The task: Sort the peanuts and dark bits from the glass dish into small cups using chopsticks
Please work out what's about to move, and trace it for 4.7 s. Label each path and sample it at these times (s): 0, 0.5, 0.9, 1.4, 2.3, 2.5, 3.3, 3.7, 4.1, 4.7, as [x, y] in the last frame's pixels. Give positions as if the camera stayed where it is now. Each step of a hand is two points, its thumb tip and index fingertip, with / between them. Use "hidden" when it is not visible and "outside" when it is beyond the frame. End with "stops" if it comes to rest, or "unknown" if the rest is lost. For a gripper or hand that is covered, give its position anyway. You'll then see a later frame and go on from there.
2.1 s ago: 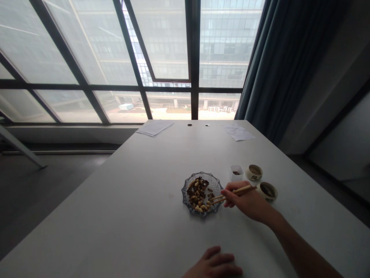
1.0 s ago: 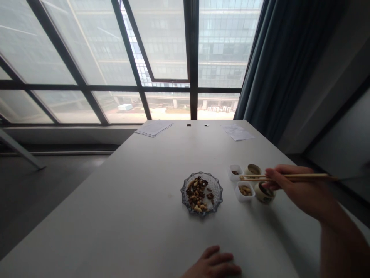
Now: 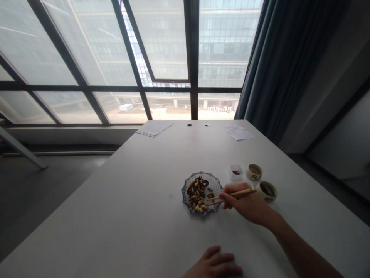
pair of wooden chopsticks: [231, 196] [228, 197] [253, 184] [287, 162] [251, 179] [235, 194] [248, 183] [283, 162] [279, 163] [229, 200]
left hand: outside/[239, 273] outside/[241, 274] outside outside outside outside outside outside outside outside
right hand: [219, 192]/[223, 203] [217, 193]/[222, 206] [238, 178]/[241, 190] [273, 152]/[276, 161] [238, 173]/[238, 182] [221, 189]/[224, 201] [235, 175]/[237, 186] [271, 154]/[273, 162] [266, 154]/[265, 161] [216, 199]/[221, 210]

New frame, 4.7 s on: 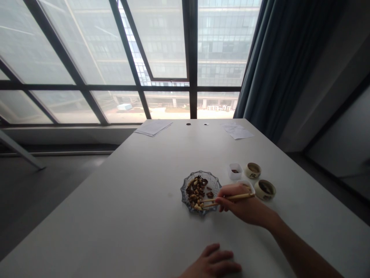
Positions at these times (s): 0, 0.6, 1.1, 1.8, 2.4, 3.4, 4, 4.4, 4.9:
pair of wooden chopsticks: [228, 199] [234, 192] [280, 178] [232, 193] [221, 197] [277, 174] [235, 194] [222, 200] [255, 185]
left hand: outside outside outside outside outside outside outside outside outside/[239, 275]
right hand: [215, 198]/[220, 209] [222, 187]/[227, 200] [262, 170]/[267, 182] [220, 188]/[224, 200] [209, 192]/[215, 203] [260, 166]/[262, 177] [220, 190]/[225, 203] [210, 199]/[217, 209] [239, 179]/[241, 191]

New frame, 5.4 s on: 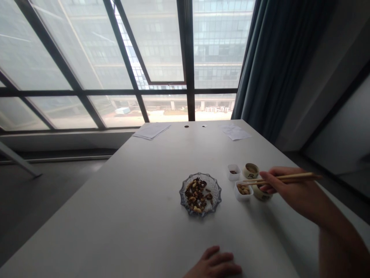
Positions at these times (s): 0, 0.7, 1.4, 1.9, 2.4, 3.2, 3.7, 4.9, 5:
pair of wooden chopsticks: [275, 179] [225, 197] [232, 190] [229, 193] [226, 194] [280, 160] [239, 186] [280, 173] [282, 174]
left hand: outside/[239, 273] outside outside stops
right hand: [260, 172]/[266, 186] [214, 195]/[218, 205] [220, 186]/[223, 196] [217, 188]/[221, 201] [215, 188]/[223, 202] [267, 151]/[269, 158] [226, 180]/[228, 190] [264, 164]/[263, 171] [266, 165]/[266, 173]

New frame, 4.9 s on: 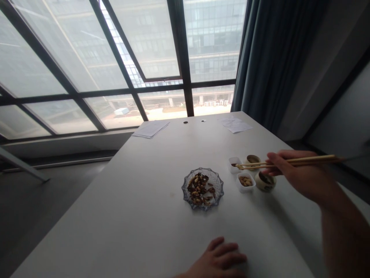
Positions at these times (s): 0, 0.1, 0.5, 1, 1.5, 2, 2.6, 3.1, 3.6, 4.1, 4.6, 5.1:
pair of wooden chopsticks: [282, 163] [284, 163] [281, 164] [225, 189] [219, 193] [233, 182] [284, 150] [281, 149] [229, 186] [217, 191] [241, 177] [280, 166]
right hand: [265, 155]/[264, 162] [267, 155]/[268, 164] [262, 158]/[265, 168] [213, 186]/[218, 198] [208, 189]/[215, 201] [222, 176]/[227, 188] [273, 141]/[274, 149] [267, 141]/[268, 149] [218, 182]/[222, 194] [208, 188]/[212, 199] [227, 171]/[227, 180] [261, 161]/[266, 172]

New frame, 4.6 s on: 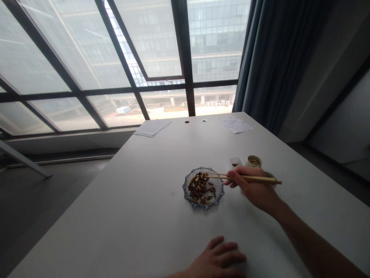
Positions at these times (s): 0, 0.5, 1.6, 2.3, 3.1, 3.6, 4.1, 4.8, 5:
pair of wooden chopsticks: [242, 178] [281, 167] [276, 170] [221, 190] [279, 165] [282, 169] [234, 176] [218, 185] [219, 183]
left hand: outside/[244, 277] outside/[243, 277] outside outside/[243, 277] [234, 268]/[241, 259] [233, 270]/[238, 240] [235, 273]/[238, 246] unknown
right hand: [228, 171]/[227, 181] [263, 162]/[267, 173] [255, 165]/[259, 177] [210, 187]/[215, 199] [260, 158]/[261, 166] [263, 162]/[268, 173] [224, 171]/[225, 180] [209, 183]/[212, 191] [211, 180]/[213, 190]

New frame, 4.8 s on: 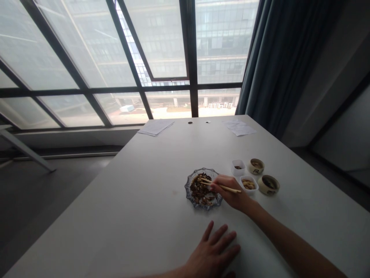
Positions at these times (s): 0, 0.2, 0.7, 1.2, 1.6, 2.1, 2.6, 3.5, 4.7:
pair of wooden chopsticks: [220, 186] [220, 184] [274, 167] [275, 170] [238, 176] [220, 181] [221, 181] [260, 171] [221, 182]
right hand: [211, 184]/[213, 192] [213, 181]/[215, 191] [257, 161]/[259, 170] [260, 163]/[265, 173] [227, 171]/[227, 179] [211, 178]/[213, 186] [212, 178]/[214, 186] [244, 165]/[246, 174] [211, 181]/[213, 188]

